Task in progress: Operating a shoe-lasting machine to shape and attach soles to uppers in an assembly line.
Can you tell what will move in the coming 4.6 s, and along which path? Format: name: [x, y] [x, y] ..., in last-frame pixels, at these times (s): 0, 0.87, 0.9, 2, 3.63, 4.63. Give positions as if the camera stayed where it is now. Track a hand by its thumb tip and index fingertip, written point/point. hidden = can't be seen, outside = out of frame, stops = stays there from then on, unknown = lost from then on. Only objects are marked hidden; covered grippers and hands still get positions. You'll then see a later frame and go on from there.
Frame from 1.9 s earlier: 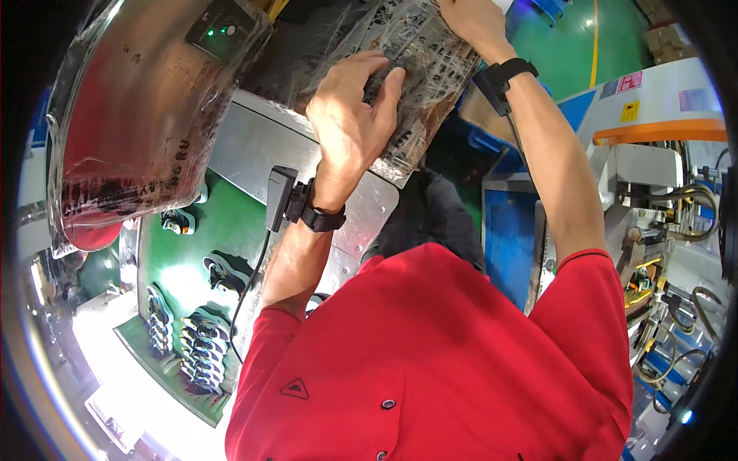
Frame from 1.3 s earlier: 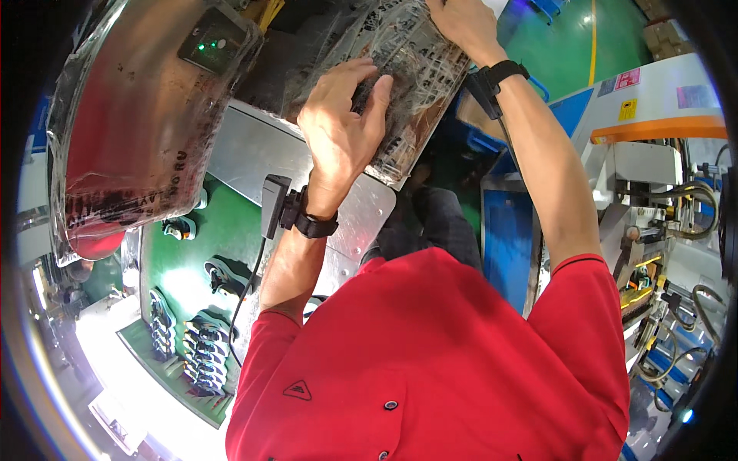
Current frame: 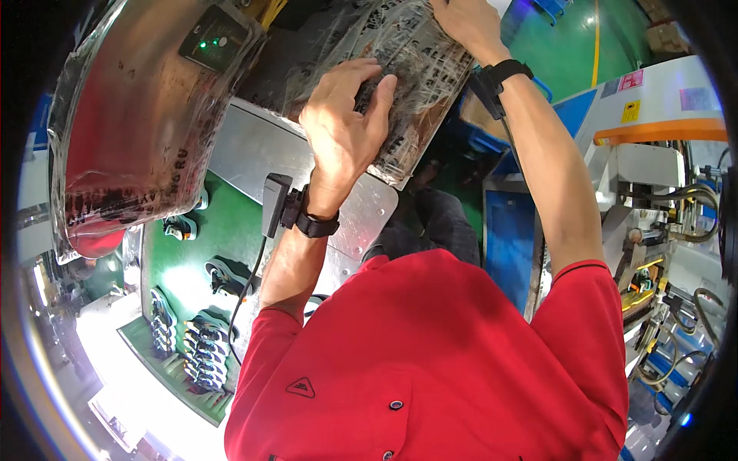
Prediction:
black and mint sneaker on a last: hidden hidden hidden hidden [651, 233] [605, 348]
left hand: [392, 80]/[377, 68] [383, 78]/[371, 71] [390, 76]/[377, 68] [418, 102]/[406, 71] [632, 235]/[638, 242] [617, 334]/[593, 353]
right hand: outside/[452, 2] outside outside unknown

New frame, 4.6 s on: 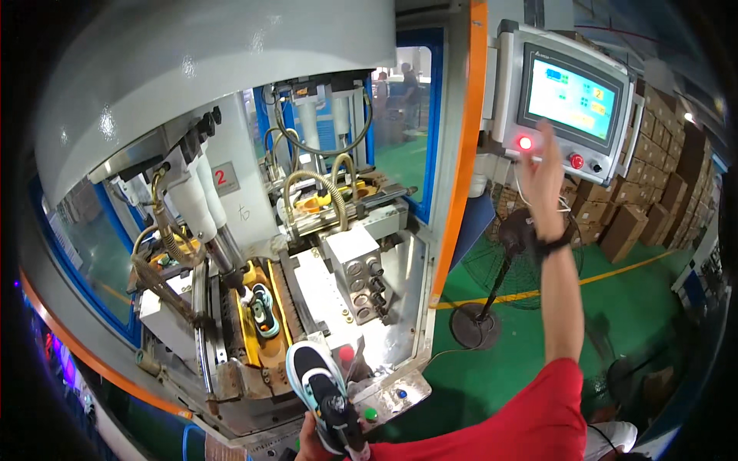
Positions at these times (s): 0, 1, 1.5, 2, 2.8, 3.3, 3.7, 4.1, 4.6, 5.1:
black and mint sneaker on a last: [325, 398] [304, 406] [270, 429] hidden hidden hidden [284, 426] [410, 331] [357, 286] [275, 323]
black and mint sneaker on a last: hidden hidden hidden hidden hidden hidden outside [258, 319] [260, 329] [193, 447]
left hand: [297, 409]/[342, 403] [289, 423]/[325, 406] [287, 453]/[257, 438] unknown
right hand: [519, 156]/[530, 130] [505, 178]/[505, 163] [307, 440]/[283, 408] unknown

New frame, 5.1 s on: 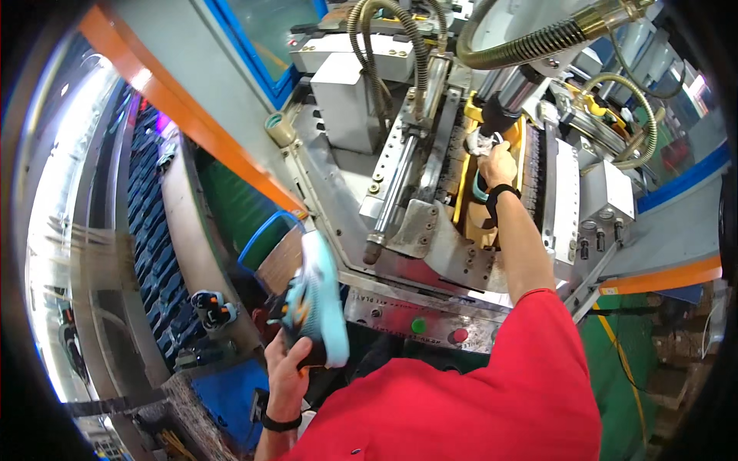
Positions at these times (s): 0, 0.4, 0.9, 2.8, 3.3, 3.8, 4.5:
black and mint sneaker on a last: [314, 305] [304, 383] [334, 435] outside stops
black and mint sneaker on a last: hidden hidden hidden hidden [246, 405] [522, 276] [578, 190]
black and mint sneaker on a last: hidden hidden hidden hidden hidden [531, 194] [494, 195]
left hand: [308, 343]/[307, 318] [316, 396]/[317, 387] [341, 436]/[344, 427] outside [230, 443]/[242, 412] [498, 263]/[485, 240] [486, 196]/[484, 193]
right hand: [485, 152]/[503, 148] [422, 276]/[419, 265] [392, 290]/[388, 282] unknown

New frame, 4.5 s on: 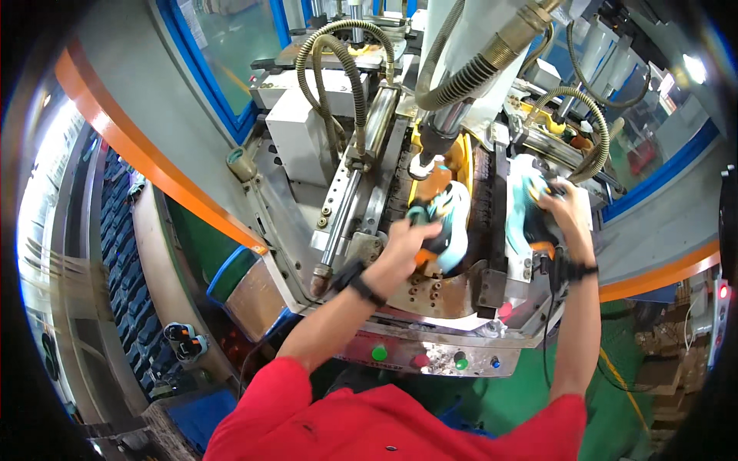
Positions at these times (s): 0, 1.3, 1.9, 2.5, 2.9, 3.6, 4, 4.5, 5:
black and mint sneaker on a last: [533, 210] [427, 181] hidden hidden hidden hidden hidden hidden hidden
black and mint sneaker on a last: [441, 225] [324, 415] outside outside outside hidden hidden hidden hidden
black and mint sneaker on a last: hidden hidden hidden hidden hidden hidden outside [390, 427] [535, 320]
left hand: [435, 225]/[434, 222] [309, 425]/[307, 418] outside/[311, 460] outside outside outside outside [357, 436]/[391, 411] [486, 266]/[464, 238]
right hand: [538, 204]/[549, 190] [351, 331]/[348, 323] [314, 319]/[311, 312] unknown

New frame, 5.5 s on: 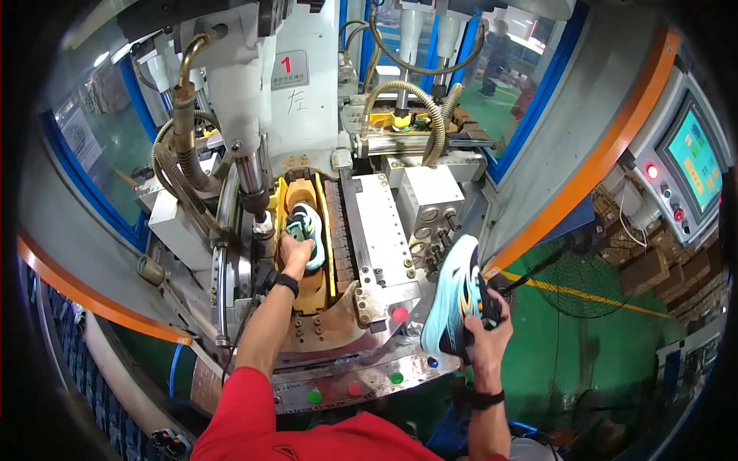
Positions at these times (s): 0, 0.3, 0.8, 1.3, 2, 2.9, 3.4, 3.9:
black and mint sneaker on a last: [464, 302] [376, 231] [312, 233] [299, 233] [299, 233] hidden hidden hidden
black and mint sneaker on a last: [304, 235] [276, 303] [186, 402] [201, 401] [276, 425] outside outside outside
left hand: [310, 240]/[294, 233] [282, 312]/[284, 306] [204, 433]/[196, 416] [210, 426]/[207, 414] [273, 450]/[270, 446] outside outside outside
right hand: [470, 317]/[489, 292] [381, 222]/[386, 213] [312, 219]/[320, 207] [286, 379]/[286, 372] [304, 404]/[310, 403] outside unknown

